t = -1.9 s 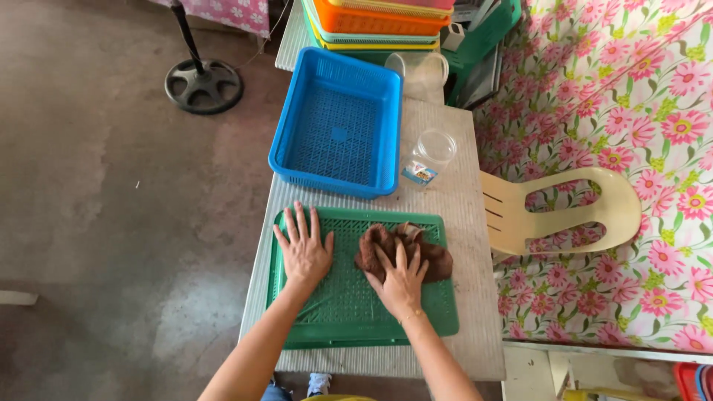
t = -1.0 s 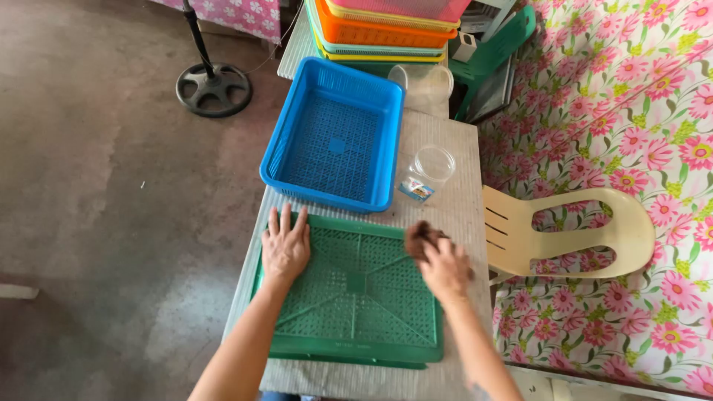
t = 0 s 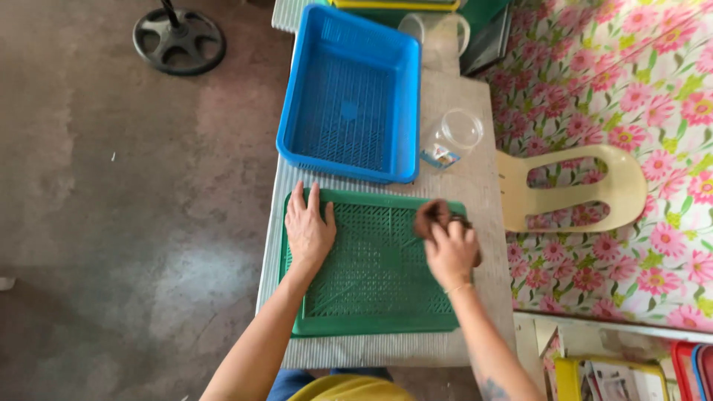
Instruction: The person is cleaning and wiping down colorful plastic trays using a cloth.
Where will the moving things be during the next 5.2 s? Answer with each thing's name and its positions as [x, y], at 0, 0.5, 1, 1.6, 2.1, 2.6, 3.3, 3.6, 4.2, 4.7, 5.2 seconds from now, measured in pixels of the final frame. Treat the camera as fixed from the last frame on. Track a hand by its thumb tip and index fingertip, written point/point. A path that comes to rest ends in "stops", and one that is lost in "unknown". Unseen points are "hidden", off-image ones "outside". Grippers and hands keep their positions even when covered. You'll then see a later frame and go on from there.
green plastic tray: [377, 262] [373, 265] [376, 266] [382, 268] [377, 268] [383, 267] [396, 261] [399, 262] [417, 267] [416, 262] [391, 266]
brown cloth: [441, 224] [417, 259] [333, 310] [477, 295] [459, 284] [461, 211] [468, 292] [490, 340] [476, 223] [459, 288] [491, 292]
left hand: [330, 208]/[315, 185] [325, 210]/[313, 190] [325, 209]/[313, 190] [334, 216]/[322, 191] [424, 272]/[418, 240] [423, 276]/[421, 243] [409, 275]/[410, 241] [436, 271]/[433, 240] [455, 274]/[454, 245] [458, 270]/[457, 242] [442, 269]/[448, 242]
right hand: [427, 242]/[430, 228] [418, 276]/[405, 272] [332, 338]/[315, 330] [472, 315]/[477, 297] [442, 304]/[452, 278] [455, 214]/[463, 199] [455, 319]/[470, 296] [495, 369]/[486, 343] [473, 221]/[468, 209] [451, 300]/[453, 287] [472, 317]/[479, 297]

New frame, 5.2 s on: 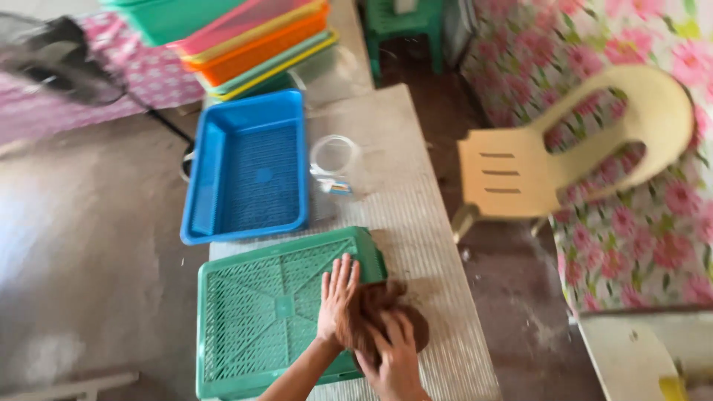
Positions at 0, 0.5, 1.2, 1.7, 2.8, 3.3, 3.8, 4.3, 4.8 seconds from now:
green plastic tray: [287, 310] [295, 312] [264, 329] [271, 314] [261, 312] [264, 311] [298, 320] stops
brown cloth: [379, 314] [357, 300] [311, 249] [267, 261] [276, 243] [329, 301] [260, 347] [376, 291] [347, 310]
left hand: [362, 295]/[355, 265] [246, 313]/[228, 291] [272, 339]/[250, 310] [292, 342]/[278, 301] [281, 323]/[272, 286] [280, 310]/[277, 278] [286, 302]/[300, 284] [294, 335]/[280, 304] [293, 342]/[283, 309]
right hand: [356, 348]/[360, 323] [354, 332]/[357, 309] [297, 261]/[320, 255] [232, 267]/[255, 264] [272, 269]/[279, 257] [303, 332]/[324, 324] [256, 395]/[246, 382] [370, 328]/[382, 302] [360, 352]/[358, 322]

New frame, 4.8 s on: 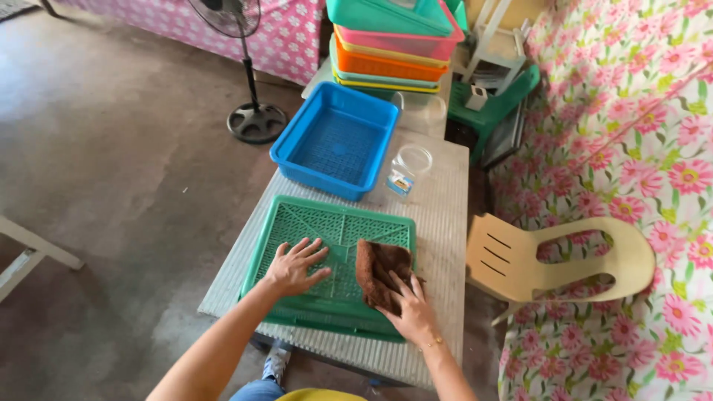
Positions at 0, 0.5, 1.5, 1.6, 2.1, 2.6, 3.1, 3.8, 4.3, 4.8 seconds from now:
green plastic tray: [334, 262] [340, 260] [327, 259] [326, 263] [330, 265] [327, 265] [333, 260] [336, 251] [345, 248] [337, 251]
brown cloth: [382, 272] [378, 283] [408, 250] [397, 253] [277, 237] [267, 225] [413, 264] [403, 274] [299, 258] [424, 300]
left hand: [329, 271]/[326, 246] [306, 257]/[305, 234] [319, 211]/[324, 202] [327, 214]/[331, 204] [329, 215]/[324, 212] [329, 211]/[320, 212] [334, 207]/[321, 208] [336, 222]/[347, 206] [337, 223]/[349, 202] [342, 234]/[351, 208]
right hand: [377, 308]/[383, 286] [362, 314]/[360, 294] [390, 271]/[403, 264] [361, 267]/[373, 263] [237, 265]/[235, 248] [245, 251]/[254, 239] [384, 270]/[404, 275] [384, 307]/[389, 281] [262, 287]/[260, 283] [414, 323]/[426, 308]

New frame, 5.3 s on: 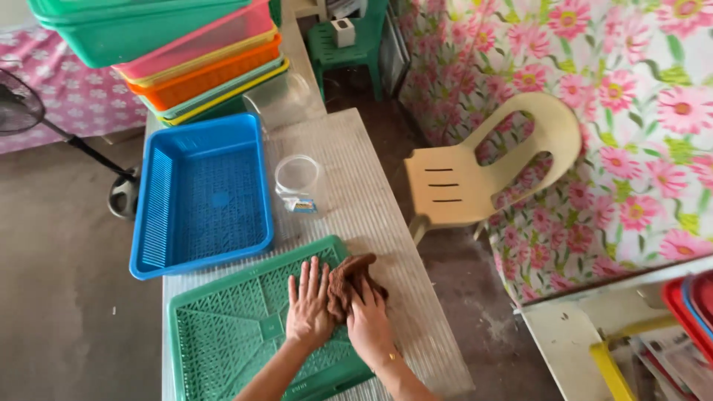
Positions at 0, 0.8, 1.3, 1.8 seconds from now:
brown cloth: [353, 284] [320, 233] [355, 282] [340, 327]
left hand: [333, 299]/[326, 265] [339, 290]/[324, 262] [339, 283]/[327, 259] [269, 309]/[265, 288]
right hand: [351, 306]/[347, 281] [331, 232]/[330, 228] [360, 294]/[352, 270] [329, 346]/[324, 349]

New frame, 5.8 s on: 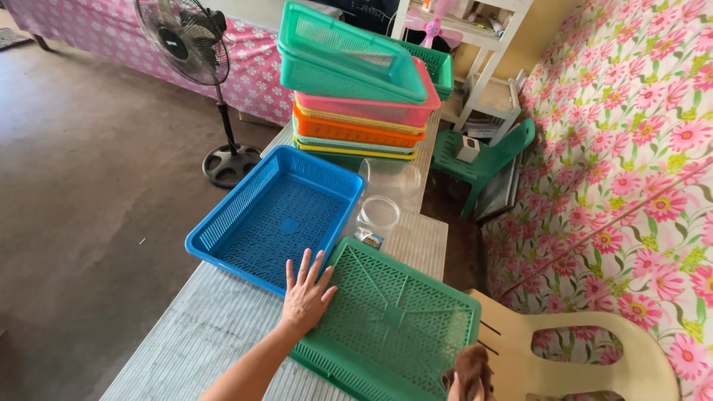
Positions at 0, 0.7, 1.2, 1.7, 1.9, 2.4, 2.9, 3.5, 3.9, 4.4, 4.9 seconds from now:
green plastic tray: [390, 320] [381, 328] [341, 385] outside outside outside outside outside [247, 400] outside outside
brown cloth: [470, 371] [464, 360] outside outside outside outside [292, 392] [277, 343] [378, 374] outside outside
left hand: [335, 289]/[331, 270] [336, 307]/[340, 281] [296, 375]/[305, 346] outside/[246, 380] outside/[231, 372] [238, 397]/[248, 354] [250, 383]/[254, 338] [243, 372]/[232, 326] [246, 372]/[240, 325] [255, 371]/[254, 326] [258, 375]/[261, 334]

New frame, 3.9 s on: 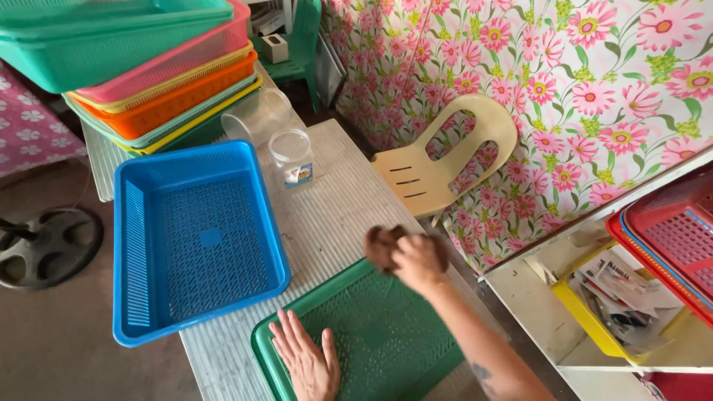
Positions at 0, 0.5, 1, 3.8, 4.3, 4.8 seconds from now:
green plastic tray: [362, 334] [367, 342] [364, 351] [389, 226] stops
brown cloth: [398, 248] [405, 317] [454, 319] hidden hidden [409, 313]
blue plastic tray: [199, 238] [199, 238] [199, 238] [196, 239] [200, 275] [294, 330]
left hand: [329, 334]/[289, 316] [333, 327]/[297, 307] [333, 330]/[305, 309] [268, 253]/[263, 265] [156, 348]/[164, 359] outside
right hand: [389, 270]/[392, 261] [391, 341]/[395, 336] [447, 336]/[449, 335] unknown

